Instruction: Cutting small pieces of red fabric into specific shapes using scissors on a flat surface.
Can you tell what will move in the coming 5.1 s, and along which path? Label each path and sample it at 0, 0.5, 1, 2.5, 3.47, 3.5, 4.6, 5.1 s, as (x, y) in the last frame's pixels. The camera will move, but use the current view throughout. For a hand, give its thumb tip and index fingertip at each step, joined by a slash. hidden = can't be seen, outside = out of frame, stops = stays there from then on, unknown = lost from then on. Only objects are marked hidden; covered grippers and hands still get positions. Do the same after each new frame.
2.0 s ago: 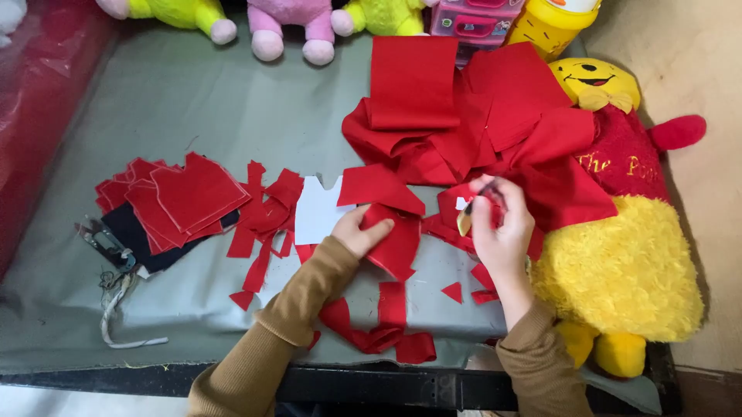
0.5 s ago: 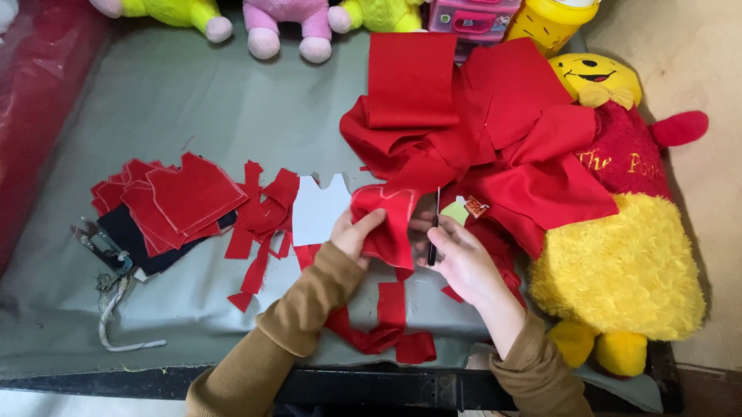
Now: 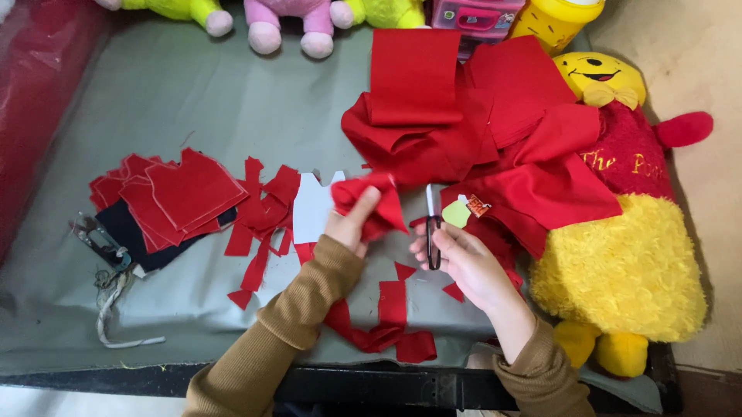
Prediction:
red fabric piece with chalk outline: (371, 205) (344, 189) (336, 192) (346, 197) stops
small black scissors: (432, 229) (420, 231) (406, 241) (404, 243) stops
left hand: (381, 186)/(373, 184) (385, 198)/(379, 195) (373, 196)/(386, 176) (397, 209)/(396, 215) (403, 213)/(396, 218) stops
right hand: (436, 232)/(418, 229) (419, 236)/(408, 231) (405, 248)/(398, 241) (401, 248)/(395, 241) (405, 246)/(400, 243) (406, 246)/(400, 243) (406, 247)/(400, 249) (405, 249)/(400, 252)

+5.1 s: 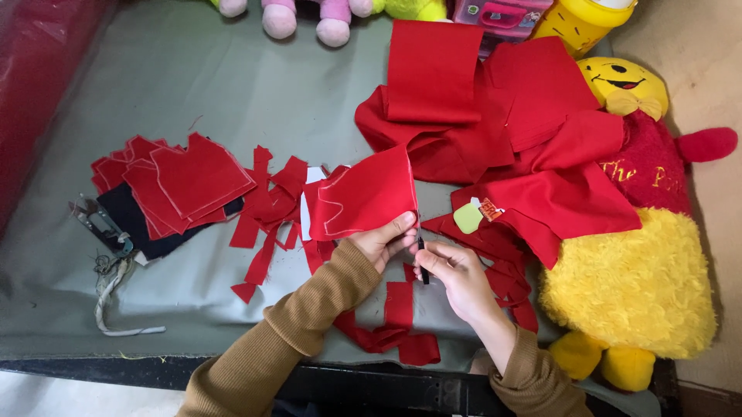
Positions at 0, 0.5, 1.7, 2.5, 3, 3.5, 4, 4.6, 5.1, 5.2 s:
left hand: (419, 215)/(411, 215) (421, 219)/(412, 220) (426, 220)/(410, 222) (418, 206)/(404, 212) (427, 210)/(411, 217) (427, 210)/(412, 220) (423, 209)/(407, 214) (414, 215)/(399, 217) (420, 205)/(386, 213) (410, 210)/(379, 216)

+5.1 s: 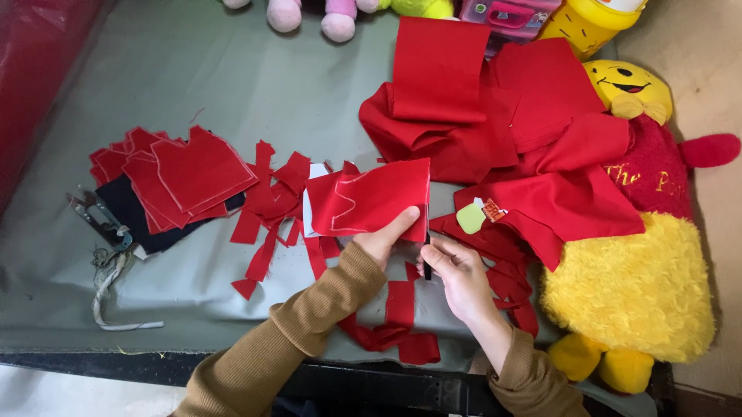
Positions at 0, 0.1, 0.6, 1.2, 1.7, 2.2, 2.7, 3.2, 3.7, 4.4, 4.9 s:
left hand: (426, 205)/(389, 211) (415, 209)/(383, 215) (422, 219)/(390, 211) (421, 211)/(391, 207) (419, 204)/(392, 210) (431, 205)/(390, 206) (433, 208)/(388, 203) (425, 198)/(370, 205) (438, 204)/(392, 214) (444, 213)/(404, 216) (446, 212)/(403, 215)
right hand: (422, 249)/(418, 246) (422, 248)/(418, 247) (420, 244)/(415, 239) (422, 245)/(418, 237) (422, 246)/(419, 244) (422, 245)/(419, 238) (426, 238)/(421, 230) (426, 249)/(415, 249) (424, 237)/(415, 229) (433, 236)/(421, 224) (433, 236)/(423, 223)

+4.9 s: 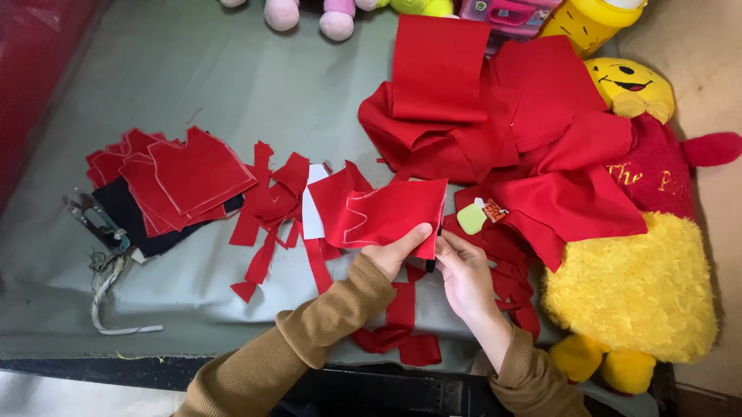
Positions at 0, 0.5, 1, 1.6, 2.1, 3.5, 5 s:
red fabric piece with chalk outline: (387, 214) (385, 213) (387, 214) (385, 213) (386, 212) (386, 213) (405, 214)
small black scissors: (437, 239) (436, 239) (438, 238) (443, 232) (437, 237) (440, 234) (475, 212)
left hand: (447, 215)/(404, 217) (443, 211)/(407, 213) (450, 217)/(411, 215) (446, 214)/(406, 214) (448, 212)/(404, 217) (446, 218)/(403, 216) (427, 256)/(407, 234)
right hand: (433, 238)/(423, 225) (432, 240)/(423, 227) (435, 241)/(425, 228) (438, 235)/(427, 225) (430, 241)/(425, 225) (436, 236)/(426, 224) (462, 225)/(466, 217)

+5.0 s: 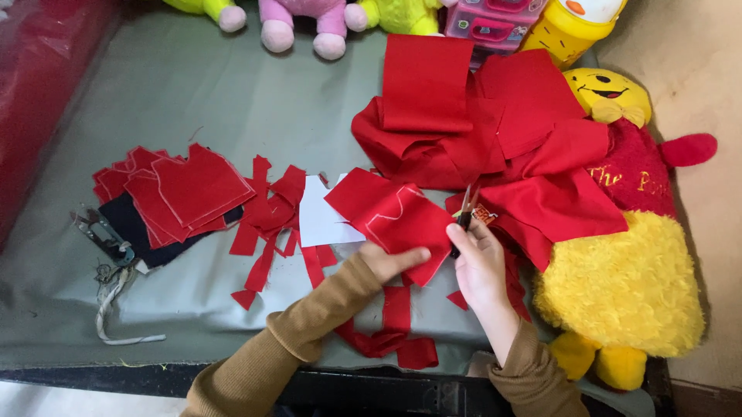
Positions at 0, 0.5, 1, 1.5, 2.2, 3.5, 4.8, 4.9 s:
small black scissors: (465, 217) (441, 233) (426, 245) stops
left hand: (419, 258)/(400, 239) (402, 207)/(390, 196) (409, 219)/(390, 195) (414, 224)/(394, 200) (417, 227)/(394, 202) (416, 231)/(396, 203) stops
right hand: (453, 230)/(457, 222) (429, 239)/(426, 227) (430, 255)/(415, 262) (421, 256)/(411, 249) (420, 249)/(424, 272) (423, 252)/(413, 267) (422, 250)/(411, 259) (422, 249)/(412, 259)

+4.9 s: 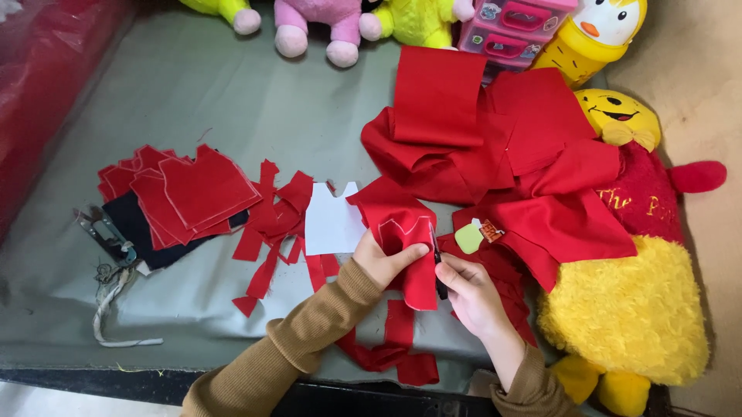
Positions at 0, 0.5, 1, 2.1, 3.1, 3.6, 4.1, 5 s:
red fabric piece with chalk outline: (405, 239) (407, 239) (406, 239) (412, 247) (416, 249) (407, 257) stops
left hand: (429, 247)/(409, 219) (429, 248)/(411, 221) (430, 248)/(411, 220) (437, 260)/(420, 230) (439, 262)/(423, 236) (429, 242)/(411, 242) (426, 257)/(408, 247) (416, 261)/(408, 202)
right hand: (431, 264)/(421, 274) (434, 264)/(421, 268) (435, 265)/(421, 265) (440, 265)/(425, 258) (442, 262)/(427, 261) (449, 266)/(446, 283) (459, 264)/(445, 271) (455, 267)/(441, 280)

